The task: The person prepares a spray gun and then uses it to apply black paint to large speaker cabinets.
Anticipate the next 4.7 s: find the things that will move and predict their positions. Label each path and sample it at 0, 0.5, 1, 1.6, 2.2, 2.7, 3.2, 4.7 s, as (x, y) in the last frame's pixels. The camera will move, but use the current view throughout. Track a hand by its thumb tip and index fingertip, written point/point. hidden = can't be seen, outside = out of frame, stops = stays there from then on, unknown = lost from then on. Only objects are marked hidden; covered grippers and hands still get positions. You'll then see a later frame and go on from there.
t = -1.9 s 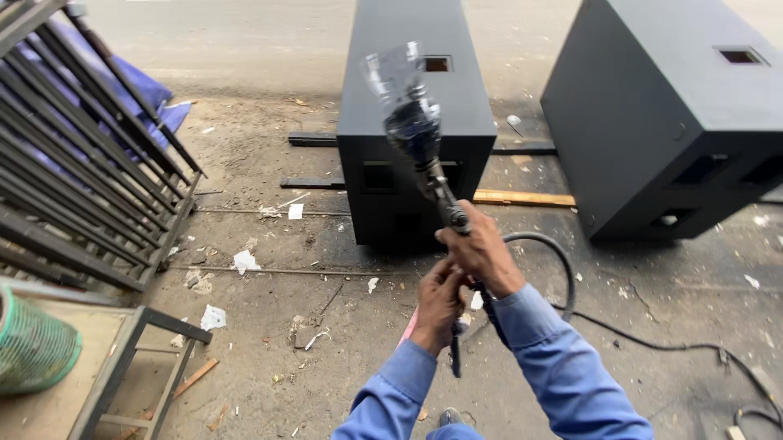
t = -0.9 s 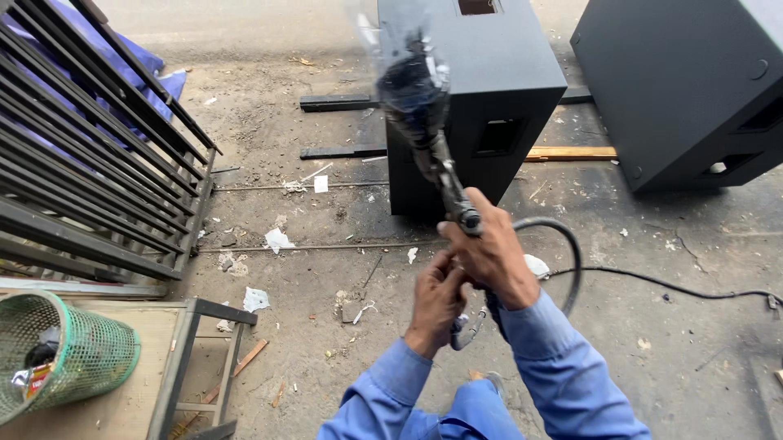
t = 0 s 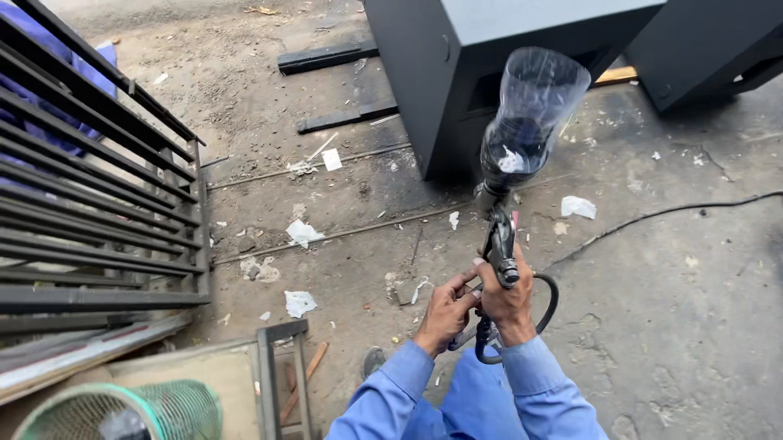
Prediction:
spray gun with plastic bottle cup: (495, 198) (423, 244) (417, 257) (449, 257) (550, 247) (759, 209) outside outside
black air hose: (553, 293) (453, 316) (443, 325) (471, 315) (577, 304) (637, 278) (648, 279) (619, 335)
left hand: (475, 297)/(476, 271) (405, 308)/(409, 294) (400, 319)/(403, 306) (421, 323)/(427, 302) (521, 324)/(517, 299) (694, 335)/(679, 321) (728, 343)/(713, 327) (470, 287)/(459, 272)
right hand: (471, 260)/(482, 254) (405, 283)/(414, 284) (400, 294)/(407, 294) (429, 302)/(428, 295) (529, 304)/(529, 287) (713, 272)/(725, 271) (766, 266)/(774, 256) outside

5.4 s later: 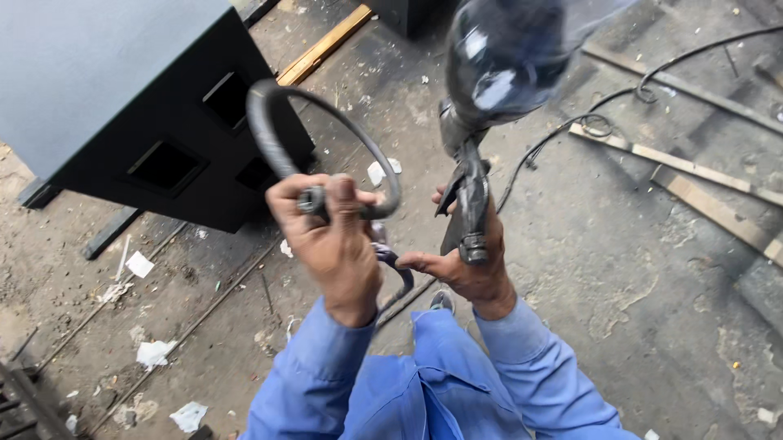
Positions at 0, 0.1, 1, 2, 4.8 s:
spray gun with plastic bottle cup: (470, 132) (502, 101) outside outside hidden
black air hose: (336, 112) (401, 115) outside outside (431, 88)
small white rag: (380, 244) (435, 225) hidden hidden hidden
left hand: (342, 182)/(318, 187) (404, 156)/(383, 161) outside outside (410, 129)/(410, 137)
right hand: (400, 260)/(453, 211) (429, 246)/(470, 185) (442, 31)/outside outside unknown

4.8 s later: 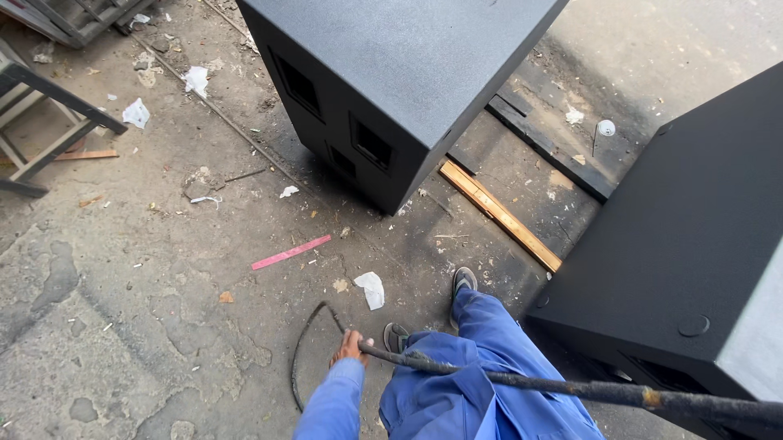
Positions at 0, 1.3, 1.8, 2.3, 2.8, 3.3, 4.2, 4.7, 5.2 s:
black air hose: (422, 364) (568, 25) (760, 124) outside outside outside outside outside outside
small white rag: hidden (706, 88) (578, 101) (650, 53) outside outside hidden hidden hidden
left hand: (374, 338)/(368, 337) (762, 16)/(736, 58) (611, 74)/(607, 73) (619, 41)/(610, 47) outside outside outside outside outside

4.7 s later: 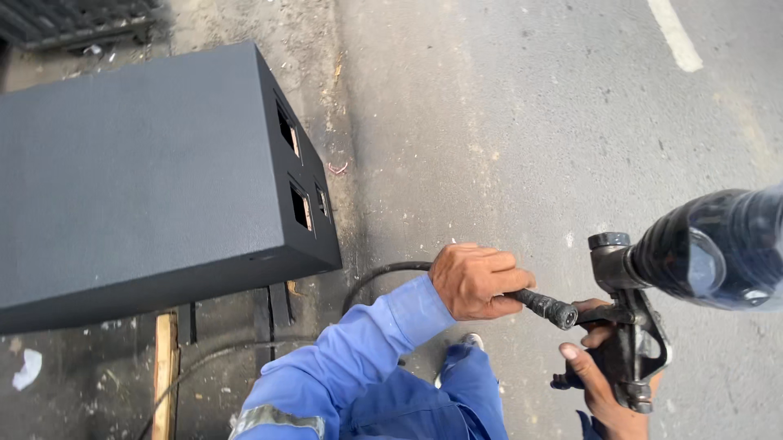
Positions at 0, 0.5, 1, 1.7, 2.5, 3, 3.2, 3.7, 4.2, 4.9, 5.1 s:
spray gun with plastic bottle cup: (630, 271) (701, 38) outside (607, 71) (530, 61) (509, 53) (507, 61) (515, 24) (519, 7) outside outside
black air hose: (373, 274) (395, 273) (459, 256) (498, 277) (567, 173) (584, 173) (575, 181) (578, 146) (581, 157) (564, 139) (546, 145)
small white rag: hidden hidden hidden hidden (649, 110) (637, 97) (629, 104) (641, 80) (635, 76) (622, 49) (607, 41)
left hand: (521, 292)/(543, 275) (514, 220)/(511, 187) (589, 176)/(564, 170) (649, 197)/(622, 199) (598, 95)/(544, 121) (592, 73)/(539, 102) (582, 83)/(531, 107) (600, 75)/(545, 102) (584, 61)/(531, 88) (576, 12)/(522, 39) outside/(509, 22)
right hand: (561, 342)/(588, 348) (647, 126)/(654, 118) (594, 79)/(602, 61) (632, 157)/(634, 133) (588, 94)/(579, 89) (568, 86)/(558, 83) (565, 87)/(552, 86) (573, 57)/(563, 53) (575, 48)/(562, 46) (571, 5)/(564, 5) outside

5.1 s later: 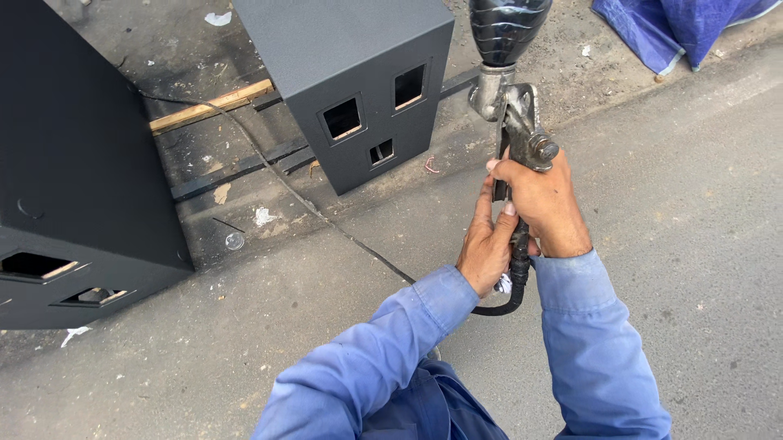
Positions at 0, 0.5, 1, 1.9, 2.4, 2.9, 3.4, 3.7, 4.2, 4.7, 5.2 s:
spray gun with plastic bottle cup: (499, 92) (493, 102) (552, 93) (525, 158) (494, 195) (538, 190) (483, 234) (558, 195) (609, 68) (496, 50) (273, 207)
black air hose: (367, 251) (371, 247) (423, 238) (439, 249) (418, 256) (427, 262) (431, 269) (435, 257) (466, 228) (449, 241) (327, 318)
small white rag: (503, 285) (516, 306) (562, 288) (582, 318) hidden hidden hidden hidden (611, 264) (582, 249) (426, 344)
left hand: (504, 206)/(487, 183) (499, 220)/(478, 197) (561, 216)/(532, 190) (564, 254)/(525, 222) (531, 282)/(493, 252) (549, 280)/(511, 249) (526, 299)/(488, 277) (564, 280)/(532, 249) (610, 189)/(570, 168) (535, 176)/(489, 160) (376, 284)/(331, 252)
right hand: (487, 168)/(492, 169) (485, 188)/(495, 187) (541, 175)/(550, 177) (535, 232)/(545, 237) (505, 254)/(500, 245) (532, 253)/(531, 243) (502, 283)/(500, 279) (548, 254)/(545, 242) (596, 150)/(600, 156) (509, 148)/(511, 139) (337, 260)/(354, 257)

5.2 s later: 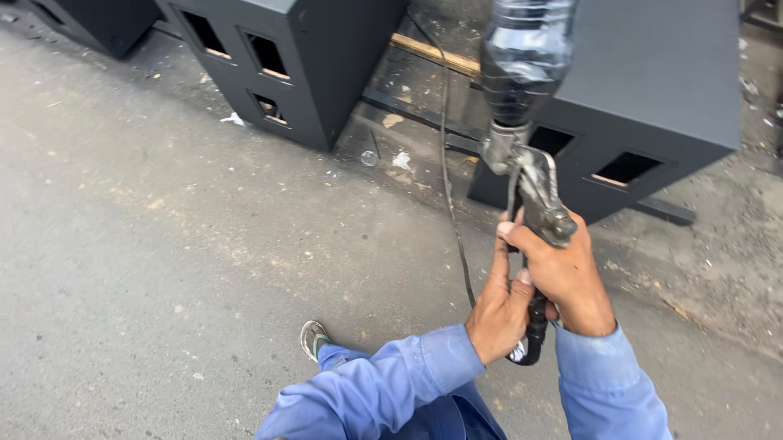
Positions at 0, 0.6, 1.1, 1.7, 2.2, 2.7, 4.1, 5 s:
spray gun with plastic bottle cup: (511, 147) (222, 7) outside outside outside outside outside outside
black air hose: (462, 257) (220, 177) (202, 152) (51, 114) outside outside outside outside
small white rag: (519, 351) (266, 207) (187, 128) (49, 94) outside outside outside outside
left hand: (533, 270)/(509, 217) (236, 120)/(272, 113) (132, 48)/(172, 54) outside/(67, 13) outside outside/(7, 9) outside/(52, 30) outside/(25, 43)
right hand: (509, 227)/(525, 237) (238, 95)/(251, 98) (113, 25)/(123, 27) outside outside outside outside outside

